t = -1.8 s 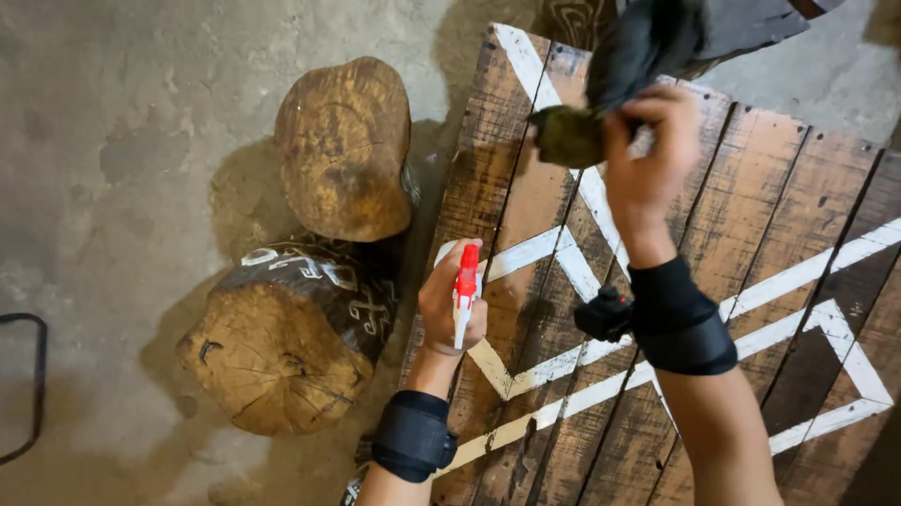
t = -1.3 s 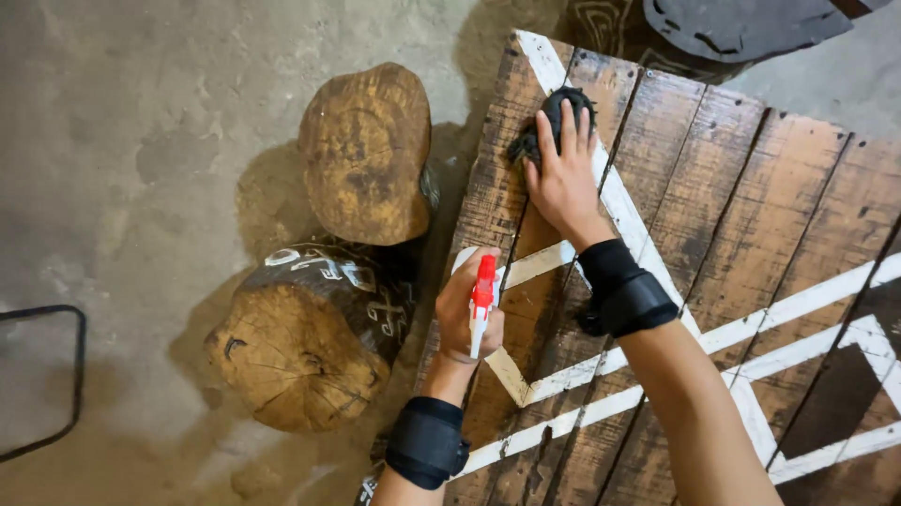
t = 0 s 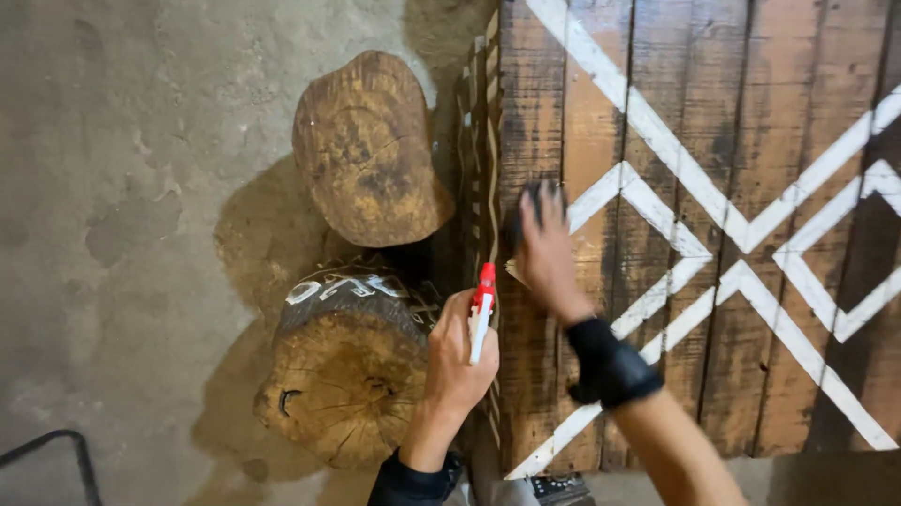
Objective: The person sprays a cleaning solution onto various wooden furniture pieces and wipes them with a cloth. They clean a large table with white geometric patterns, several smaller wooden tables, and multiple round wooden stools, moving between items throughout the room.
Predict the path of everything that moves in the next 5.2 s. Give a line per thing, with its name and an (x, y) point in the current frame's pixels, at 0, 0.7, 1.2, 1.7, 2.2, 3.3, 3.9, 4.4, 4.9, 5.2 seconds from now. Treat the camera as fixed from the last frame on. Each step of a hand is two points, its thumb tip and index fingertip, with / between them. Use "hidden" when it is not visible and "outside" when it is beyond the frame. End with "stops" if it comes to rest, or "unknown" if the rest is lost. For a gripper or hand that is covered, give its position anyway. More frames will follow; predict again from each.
white spray bottle with red nozzle: (479, 318) (476, 338) (482, 438) (446, 483) (474, 503) (507, 425) (598, 259) (601, 218) (632, 344) (671, 481)
dark cleaning cloth: (536, 211) (531, 66) (570, 251) (537, 434) (515, 430) (581, 296) (628, 59) (643, 21) (643, 271) (633, 344)
left hand: (480, 321)/(480, 292) (476, 339)/(473, 312) (486, 444)/(484, 414) (447, 488)/(451, 456) (474, 505)/(488, 477) (510, 428)/(516, 399) (604, 266)/(598, 235) (604, 224)/(600, 193) (634, 355)/(632, 324) (675, 501)/(671, 474)
right hand: (526, 240)/(528, 192) (514, 105)/(515, 42) (549, 282)/(552, 242) (521, 462)/(519, 428) (510, 459)/(505, 427) (564, 317)/(569, 283) (609, 87)/(619, 35) (621, 24)/outside (634, 288)/(637, 238) (639, 360)/(621, 327)

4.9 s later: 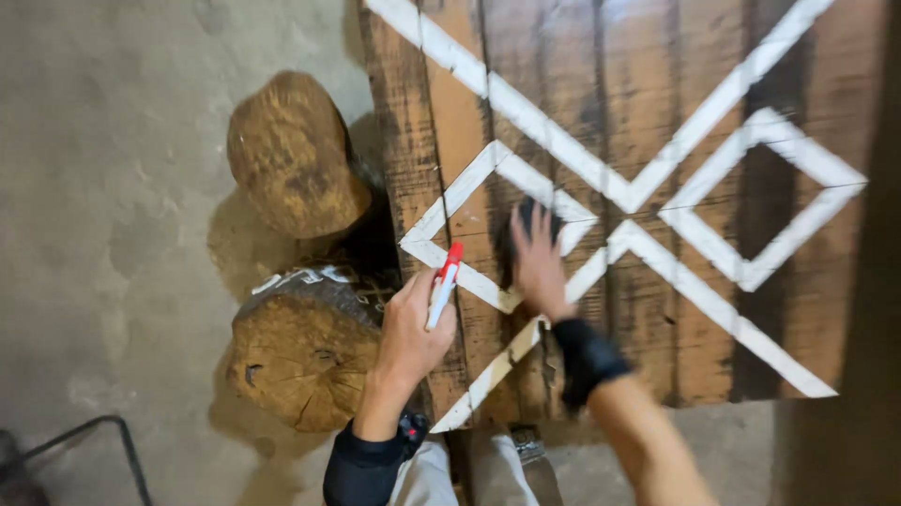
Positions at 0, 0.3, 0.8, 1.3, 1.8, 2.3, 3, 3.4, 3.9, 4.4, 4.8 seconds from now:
white spray bottle with red nozzle: (441, 291) (444, 390) outside outside outside outside outside outside outside outside outside
dark cleaning cloth: (528, 236) (528, 303) outside outside outside outside outside outside outside outside outside
left hand: (441, 299)/(442, 275) (446, 405)/(448, 386) outside outside outside outside outside outside outside outside outside
right hand: (524, 253)/(516, 207) (534, 317)/(517, 289) outside/(243, 482) outside outside outside outside outside outside outside outside

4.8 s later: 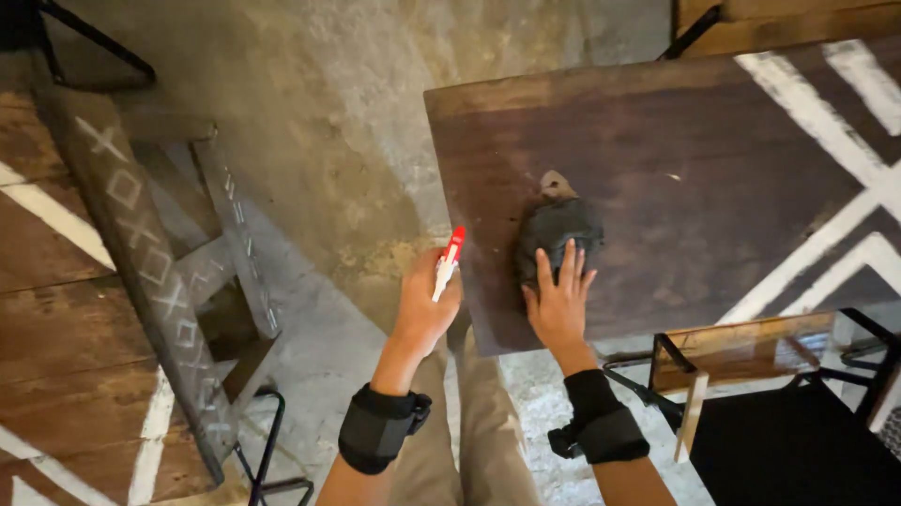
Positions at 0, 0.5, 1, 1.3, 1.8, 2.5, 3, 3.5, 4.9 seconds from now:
white spray bottle with red nozzle: (445, 270) (429, 243) (418, 218) (406, 221) (385, 246) (411, 279) (469, 378) (461, 409) (546, 307)
dark cleaning cloth: (558, 238) (466, 153) (484, 88) (484, 223) (436, 116) (463, 215) (605, 258) (559, 312) (683, 246)
left hand: (448, 280)/(451, 254) (432, 250)/(431, 220) (422, 227)/(420, 199) (415, 228)/(414, 209) (393, 254)/(389, 225) (413, 289)/(412, 261) (472, 394)/(472, 376) (466, 416)/(466, 396) (548, 314)/(544, 300)
right hand: (527, 286)/(544, 247) (461, 219)/(452, 175) (475, 145)/(476, 96) (519, 241)/(506, 216) (445, 173)/(426, 134) (469, 282)/(452, 250) (593, 300)/(599, 276) (556, 347)/(551, 326) (652, 269)/(670, 247)

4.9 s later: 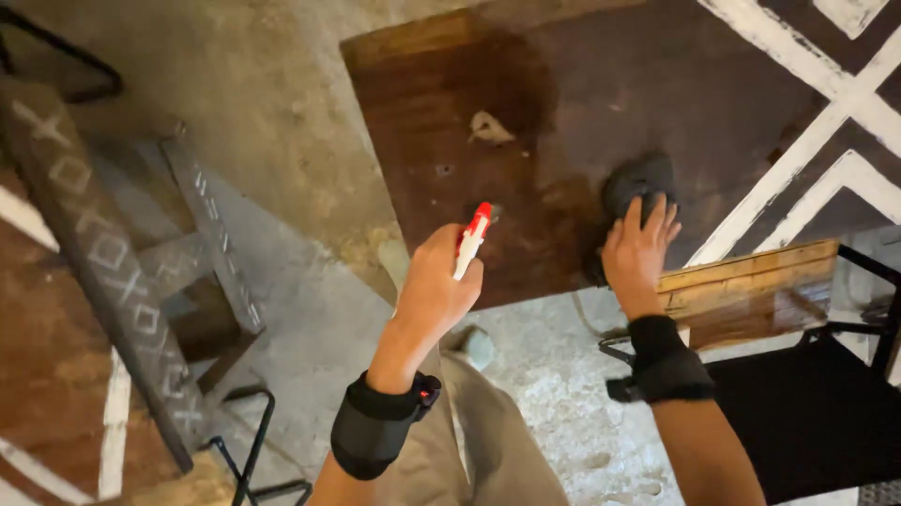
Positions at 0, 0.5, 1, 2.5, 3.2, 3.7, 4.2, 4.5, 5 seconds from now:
white spray bottle with red nozzle: (467, 249) (459, 102) (444, 54) (571, 302) (577, 339) (642, 221) (674, 152) (685, 149) (690, 137)
dark cleaning cloth: (638, 194) (552, 172) (467, 36) (681, 202) (679, 215) (706, 67) outside (701, 29) outside
left hand: (469, 256)/(466, 242) (461, 106)/(464, 92) (446, 60)/(451, 42) (572, 311)/(571, 293) (579, 351)/(576, 334) (645, 228)/(643, 204) (678, 159)/(671, 145) (687, 156)/(681, 136) (695, 144)/(688, 122)
right hand: (609, 221)/(626, 197) (546, 207)/(547, 180) (465, 87)/(466, 53) (649, 257)/(651, 239) (630, 256)/(644, 232) (685, 106)/(695, 78) (724, 20)/outside (658, 98)/(661, 71) (732, 38)/(734, 7)

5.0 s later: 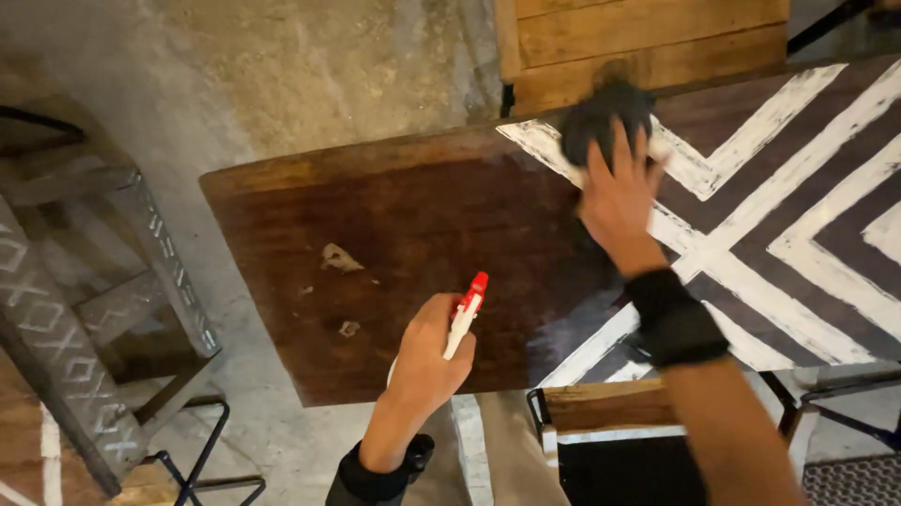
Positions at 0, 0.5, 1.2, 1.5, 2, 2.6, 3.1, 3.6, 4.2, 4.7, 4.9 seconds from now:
white spray bottle with red nozzle: (460, 322) (467, 327) (550, 381) (549, 406) (524, 422) (554, 344) (582, 270) (586, 221) (639, 269) (689, 368) (668, 373)
dark cleaning cloth: (608, 124) (595, 121) (572, 291) (653, 317) (654, 320) (694, 224) (737, 247) (589, 162) (649, 200) (764, 291) (786, 336)
left hand: (462, 331)/(463, 305) (468, 340)/(470, 314) (558, 380)/(566, 359) (559, 409)/(564, 393) (530, 428)/(538, 410) (550, 353)/(559, 336) (580, 276)/(582, 266) (580, 229)/(593, 208) (635, 277)/(651, 258) (694, 371)/(708, 358) (671, 381)/(685, 364)
right hand: (580, 180)/(586, 148) (567, 185)/(570, 151) (554, 346)/(557, 321) (631, 359)/(636, 340) (599, 346)/(614, 324) (616, 275)/(641, 245) (701, 284)/(717, 260) (584, 217)/(584, 187) (631, 252)/(634, 219) (721, 326)/(746, 303) (734, 350)/(754, 332)

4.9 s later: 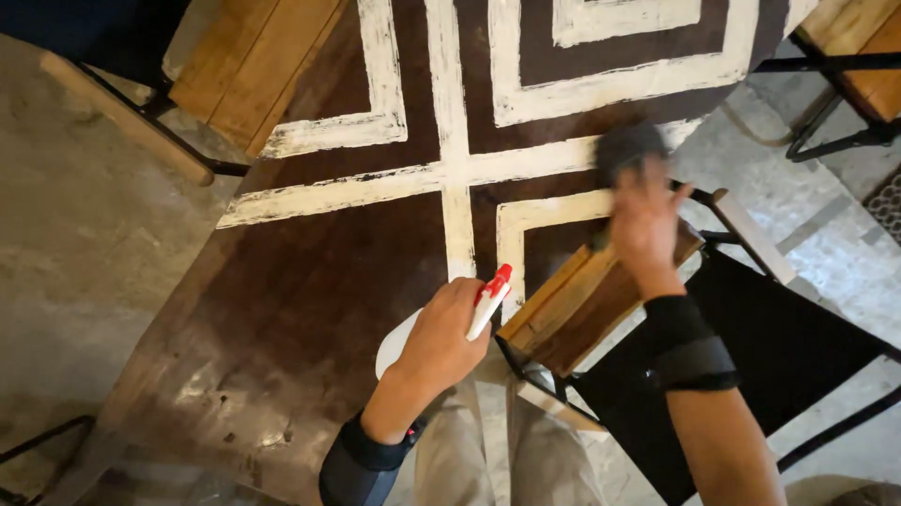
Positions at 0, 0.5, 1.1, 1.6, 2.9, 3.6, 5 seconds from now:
white spray bottle with red nozzle: (474, 311) (454, 294) (336, 194) (329, 188) (397, 167) (452, 192) outside
dark cleaning cloth: (631, 157) (511, 245) (378, 0) (573, 31) (444, 36) (432, 106) outside
left hand: (483, 314)/(484, 291) (460, 301)/(460, 279) (337, 205)/(336, 178) (330, 196)/(329, 172) (400, 181)/(403, 145) (456, 203)/(454, 170) outside
right hand: (602, 205)/(605, 177) (538, 281)/(523, 257) (361, 90)/(358, 59) (552, 108)/(555, 75) (470, 96)/(457, 65) (452, 176)/(447, 148) outside

